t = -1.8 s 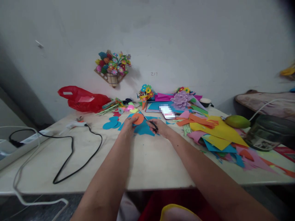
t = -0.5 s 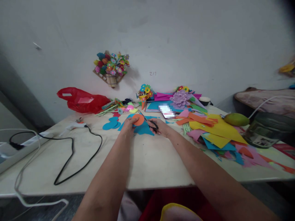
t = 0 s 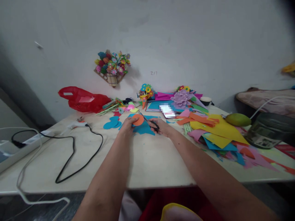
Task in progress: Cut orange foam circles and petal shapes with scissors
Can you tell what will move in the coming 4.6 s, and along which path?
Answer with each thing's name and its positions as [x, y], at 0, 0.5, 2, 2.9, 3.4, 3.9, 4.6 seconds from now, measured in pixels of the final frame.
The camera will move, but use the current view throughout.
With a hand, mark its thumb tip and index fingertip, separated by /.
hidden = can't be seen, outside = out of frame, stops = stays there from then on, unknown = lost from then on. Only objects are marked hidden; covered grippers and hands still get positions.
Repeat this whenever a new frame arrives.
left hand: [140, 117]/[137, 116] [139, 119]/[137, 117] [141, 120]/[140, 120] [142, 122]/[140, 121] [141, 122]/[138, 124] [141, 123]/[137, 125] [141, 120]/[138, 121]

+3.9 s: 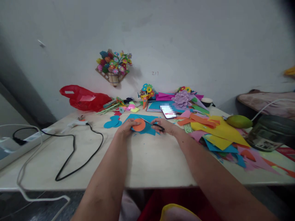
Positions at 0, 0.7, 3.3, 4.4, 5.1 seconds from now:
orange foam circle: [140, 125] [139, 122] [148, 120] [148, 120] [140, 116]
left hand: [142, 123]/[138, 125] [142, 120]/[139, 121] [153, 121]/[146, 123] [153, 119]/[150, 122] [143, 114]/[140, 116]

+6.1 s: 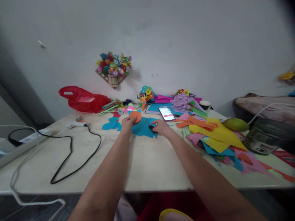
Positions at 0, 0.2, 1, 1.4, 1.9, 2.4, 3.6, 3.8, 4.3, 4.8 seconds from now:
right hand: [153, 131]/[150, 125] [151, 124]/[150, 119] [143, 123]/[149, 127] [143, 122]/[148, 127] [143, 121]/[148, 126] [144, 122]/[148, 126] [142, 126]/[148, 127] stops

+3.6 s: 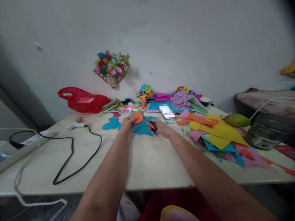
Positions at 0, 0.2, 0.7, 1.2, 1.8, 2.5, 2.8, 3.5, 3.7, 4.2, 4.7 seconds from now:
orange foam circle: [137, 117] [137, 117] [136, 118] [135, 119] [134, 120] [137, 121] [145, 125] [147, 123] [147, 122] [140, 117] [139, 117]
black-handled scissors: [149, 123] [149, 123] [149, 123] [149, 124] [149, 124] [152, 121] [154, 120] [155, 118] [155, 117] [152, 121] [149, 121]
left hand: [139, 117]/[136, 116] [139, 117]/[136, 116] [138, 118]/[135, 116] [137, 118]/[135, 116] [136, 119]/[135, 117] [139, 121]/[138, 120] [147, 126]/[145, 124] [151, 124]/[148, 124] [151, 122]/[148, 122] [143, 116]/[140, 116] [142, 116]/[138, 115]
right hand: [142, 124]/[148, 126] [142, 126]/[148, 126] [143, 127]/[148, 126] [142, 126]/[148, 127] [141, 127]/[149, 128] [143, 122]/[150, 123] [145, 121]/[151, 118] [149, 119]/[152, 116] [149, 119]/[153, 116] [144, 119]/[149, 121] [142, 119]/[147, 124]

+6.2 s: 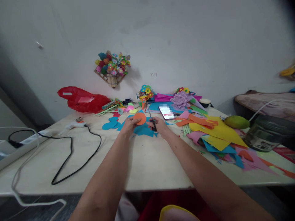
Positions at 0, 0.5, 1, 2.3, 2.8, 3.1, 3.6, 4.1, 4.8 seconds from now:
orange foam circle: [140, 119] [146, 126] [147, 123] [139, 118] [140, 118] [140, 118] [139, 118] stops
left hand: [143, 119]/[140, 118] [150, 127]/[146, 125] [151, 124]/[148, 123] [142, 117]/[138, 116] [143, 117]/[139, 117] [142, 117]/[139, 117] [141, 118]/[138, 117] stops
right hand: [143, 121]/[149, 121] [145, 120]/[151, 118] [147, 118]/[153, 116] [142, 123]/[148, 125] stops

